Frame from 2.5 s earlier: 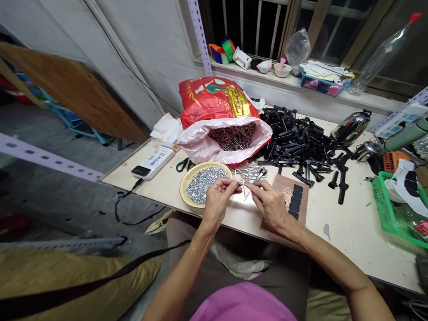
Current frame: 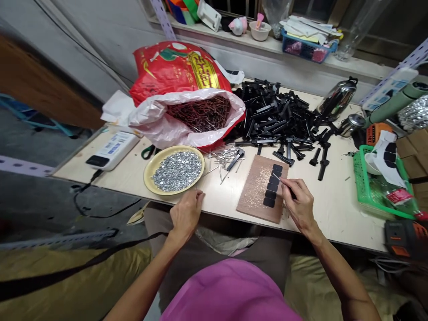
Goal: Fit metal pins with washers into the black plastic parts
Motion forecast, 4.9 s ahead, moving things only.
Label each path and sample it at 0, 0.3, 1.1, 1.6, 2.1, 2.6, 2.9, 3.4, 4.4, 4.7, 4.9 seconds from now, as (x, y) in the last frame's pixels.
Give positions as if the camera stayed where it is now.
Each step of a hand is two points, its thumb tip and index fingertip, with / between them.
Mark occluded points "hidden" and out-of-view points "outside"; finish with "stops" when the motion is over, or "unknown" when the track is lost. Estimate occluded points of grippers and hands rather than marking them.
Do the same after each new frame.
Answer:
black plastic T-shaped part: (293, 193) (294, 198) (297, 210) (300, 213) (301, 211) (279, 198) (287, 195) hidden hidden hidden hidden
thin metal pin: (276, 177) (258, 196) (258, 191) (265, 196) (266, 195) (266, 191) (270, 190) (283, 171) (282, 172) (274, 189) (270, 196)
left hand: (203, 195)/(204, 195) (238, 189)/(236, 192) (257, 188)/(250, 190) (266, 194)/(259, 193) (268, 191)/(260, 192) (265, 187)/(258, 189) (270, 184)/(262, 186) (259, 190)/(259, 175) (256, 190)/(259, 175) stops
right hand: (283, 186)/(275, 180) (267, 198)/(258, 194) (267, 196)/(260, 192) (271, 198)/(267, 199) (271, 196)/(268, 197) (269, 195)/(267, 193) (280, 194)/(276, 191) (292, 170)/(292, 174) (290, 170)/(289, 176) (283, 187)/(283, 193) (282, 186)/(282, 193)

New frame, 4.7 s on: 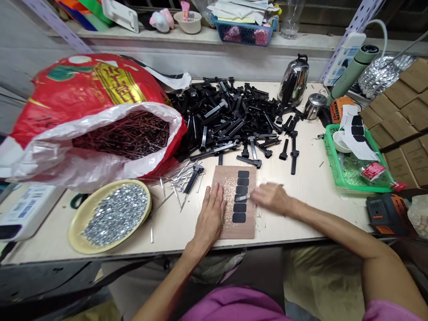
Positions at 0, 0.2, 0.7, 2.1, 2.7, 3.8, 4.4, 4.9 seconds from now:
thin metal pin: (243, 197) (240, 207) (243, 194) (245, 189) (250, 188) (237, 197) (242, 201) (239, 198)
left hand: (223, 204)/(223, 185) (223, 204)/(223, 186) (223, 203)/(224, 185) (219, 196)/(225, 187) (221, 195)/(224, 184) (233, 193)/(230, 194) (238, 195)/(235, 196) (232, 195)/(229, 194)
right hand: (252, 192)/(255, 198) (251, 192)/(254, 199) (249, 191)/(254, 195) (253, 183)/(256, 187) (257, 180)/(261, 185) (241, 197)/(247, 201) (251, 201)/(250, 203) (252, 205)/(245, 196)

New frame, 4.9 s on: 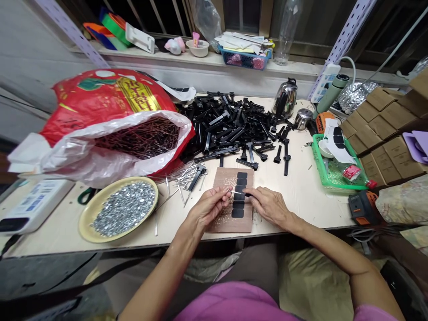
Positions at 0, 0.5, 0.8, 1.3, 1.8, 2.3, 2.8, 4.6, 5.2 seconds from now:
black plastic T-shaped part: (250, 194) hidden hidden hidden hidden hidden hidden (240, 270) hidden
black plastic T-shaped part: (197, 177) (197, 177) (197, 177) (197, 177) (197, 177) (197, 177) (197, 177) (197, 177) (211, 177)
thin metal pin: (238, 193) (242, 187) (248, 177) (248, 175) (248, 179) (247, 182) (242, 181) (223, 259) hidden
left hand: (233, 189)/(230, 189) (234, 183)/(235, 184) (225, 186)/(224, 180) (224, 190)/(224, 182) (223, 189)/(223, 182) (223, 190)/(225, 185) (222, 190)/(223, 183) (190, 187)/(189, 185) (187, 201)/(188, 208)
right hand: (249, 199)/(243, 191) (253, 188)/(251, 189) (261, 176)/(257, 178) (259, 174)/(256, 177) (258, 178)/(255, 181) (259, 178)/(256, 182) (254, 184)/(249, 186) (221, 252)/(222, 267) (201, 215)/(180, 220)

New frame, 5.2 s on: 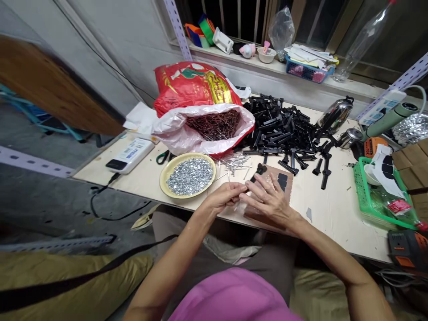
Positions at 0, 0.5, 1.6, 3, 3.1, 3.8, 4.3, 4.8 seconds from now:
thin metal pin: hidden (236, 184) (235, 174) (259, 180) (260, 181) (242, 181) (248, 179) (253, 182)
left hand: (252, 189)/(244, 195) (199, 170)/(202, 169) (231, 169)/(228, 171) (197, 180)/(198, 184) (198, 178)/(199, 181) (239, 174)/(235, 177) (243, 174)/(241, 177) (252, 177)/(247, 180)
right hand: (255, 204)/(240, 203) (246, 185)/(240, 185) (245, 179)/(238, 177) (268, 187)/(261, 184) (267, 187)/(260, 184) (250, 186)/(244, 183) (255, 185)/(249, 182) (261, 186)/(258, 185)

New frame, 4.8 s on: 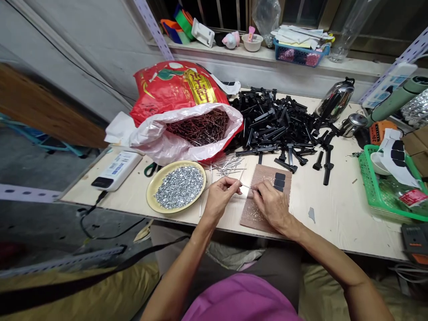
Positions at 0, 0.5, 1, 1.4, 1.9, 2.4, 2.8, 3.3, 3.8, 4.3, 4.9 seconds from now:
black plastic T-shaped part: hidden (291, 197) (289, 195) (292, 189) (293, 186) (294, 189) (293, 191) (300, 195) (306, 199) (312, 203) (313, 214)
thin metal pin: (245, 186) (254, 186) (254, 187) (252, 183) (253, 184) (255, 186) (253, 187) (285, 182) (285, 174) (276, 209) (274, 219)
left hand: (242, 182)/(238, 186) (253, 185)/(250, 185) (253, 184)/(248, 185) (249, 181)/(244, 183) (251, 181)/(247, 184) (253, 182)/(248, 185) (253, 182)/(248, 184) (264, 189)/(263, 178) (260, 194)/(259, 180) stops
right hand: (254, 190)/(251, 189) (260, 187)/(257, 189) (257, 190)/(256, 188) (264, 183)/(256, 184) (261, 182)/(257, 186) (258, 184)/(260, 187) (258, 183)/(261, 184) (292, 181)/(290, 183) (293, 178)/(292, 182) (289, 199)/(286, 202) (283, 221)/(282, 226)

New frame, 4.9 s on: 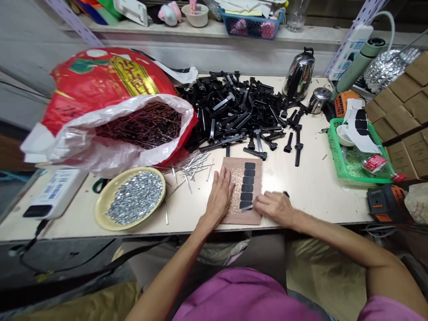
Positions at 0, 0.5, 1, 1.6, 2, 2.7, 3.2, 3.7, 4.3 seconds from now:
bunch of black plastic parts: hidden hidden hidden (208, 152) (190, 151) (201, 154) (207, 156) (206, 156) (190, 156)
left hand: (233, 184)/(231, 171) (208, 174)/(212, 173) (196, 161)/(201, 160) (195, 141)/(210, 150) (201, 144)/(203, 146) (212, 146)/(211, 143) (214, 150)/(215, 143) (215, 147)/(210, 147) (206, 155)/(202, 149)
right hand: (255, 208)/(257, 213) (223, 235)/(223, 252) (216, 146)/(217, 151) (213, 153)/(207, 155) (209, 135)/(206, 137) (220, 134)/(222, 134) (251, 124)/(248, 125) (223, 148)/(221, 148) (222, 129)/(219, 130)

